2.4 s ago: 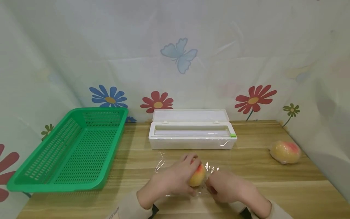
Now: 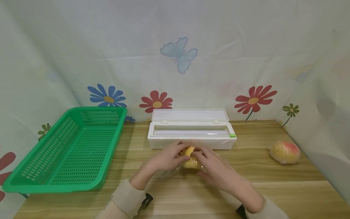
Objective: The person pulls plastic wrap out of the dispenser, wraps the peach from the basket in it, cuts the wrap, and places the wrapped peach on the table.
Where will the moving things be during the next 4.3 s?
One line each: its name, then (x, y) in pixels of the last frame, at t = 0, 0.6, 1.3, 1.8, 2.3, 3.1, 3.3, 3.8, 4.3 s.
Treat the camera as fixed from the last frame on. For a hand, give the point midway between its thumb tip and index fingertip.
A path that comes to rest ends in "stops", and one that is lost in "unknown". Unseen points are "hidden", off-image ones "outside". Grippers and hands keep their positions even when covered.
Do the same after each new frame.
yellow-red peach: (191, 158) (190, 156) (194, 154) (196, 150) (195, 147) (197, 143) stops
clear plastic wrap sheet: (191, 156) (191, 154) (194, 152) (195, 149) (194, 145) (196, 143) stops
left hand: (194, 150) (190, 149) (198, 157) (198, 154) (198, 149) (200, 142) stops
right hand: (196, 162) (194, 157) (195, 151) (196, 144) (197, 138) (213, 127) (226, 128) (226, 135) (223, 134)

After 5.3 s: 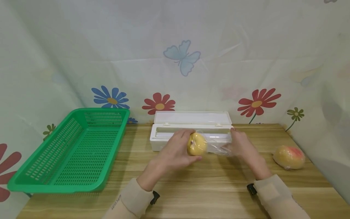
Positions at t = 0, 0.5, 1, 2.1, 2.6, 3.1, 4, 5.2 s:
yellow-red peach: (197, 145) (196, 148) (196, 153) (198, 170) (199, 176) (200, 187) (203, 205) hidden
clear plastic wrap sheet: (200, 145) (199, 146) (200, 150) (201, 160) (201, 164) (200, 170) (200, 179) hidden
left hand: (200, 144) (200, 147) (200, 152) (204, 169) (205, 175) (206, 185) (209, 206) unknown

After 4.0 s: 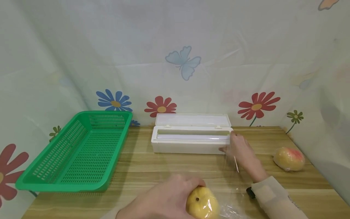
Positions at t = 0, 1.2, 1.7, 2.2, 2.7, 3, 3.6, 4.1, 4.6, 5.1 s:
yellow-red peach: (202, 204) hidden (200, 203) (200, 200) (199, 195) (198, 192) (197, 185) (196, 180) (195, 175) (195, 172)
clear plastic wrap sheet: (200, 178) hidden (197, 175) (195, 173) (195, 169) (195, 167) (195, 165) stops
right hand: (226, 141) (227, 141) (231, 138) (228, 141) (209, 185) (202, 190) (199, 184) (201, 176) (201, 173) (208, 169)

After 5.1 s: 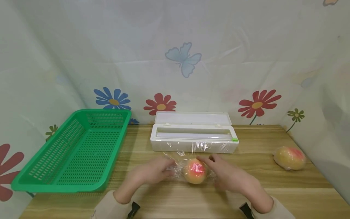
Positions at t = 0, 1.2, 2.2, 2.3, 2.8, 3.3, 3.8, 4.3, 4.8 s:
yellow-red peach: (195, 171) (194, 167) (194, 165) (194, 165) (194, 164) (194, 162) (194, 161) (196, 158) (196, 153)
clear plastic wrap sheet: (195, 162) (195, 163) (195, 162) (195, 162) (196, 160) (197, 159) (197, 158) (198, 154) (198, 150)
left hand: (178, 169) (170, 163) (174, 157) (179, 157) (199, 161) (201, 161) (200, 159) (201, 155) (204, 148)
right hand: (209, 168) (224, 170) (225, 155) (226, 152) (237, 138) (232, 140) stops

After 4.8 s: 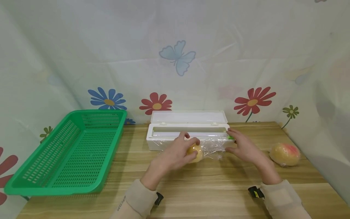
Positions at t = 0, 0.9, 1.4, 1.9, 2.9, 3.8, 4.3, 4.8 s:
yellow-red peach: (192, 151) (192, 147) (190, 145) (189, 142) (188, 138) stops
clear plastic wrap sheet: (194, 148) (194, 147) (193, 145) (192, 143) (192, 138) stops
left hand: (200, 147) (199, 144) (196, 140) (196, 139) stops

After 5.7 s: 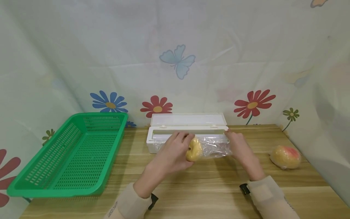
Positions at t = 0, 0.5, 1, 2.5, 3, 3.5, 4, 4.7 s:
yellow-red peach: (192, 150) (193, 156) (194, 164) (194, 182) (192, 177) (190, 171) (191, 173) (191, 178)
clear plastic wrap sheet: (195, 147) (196, 153) (197, 159) (195, 167) (193, 164) (193, 161) (193, 163) (194, 166)
left hand: (196, 148) (197, 154) (197, 161) (198, 180) (196, 176) (194, 169) (196, 172) (200, 172)

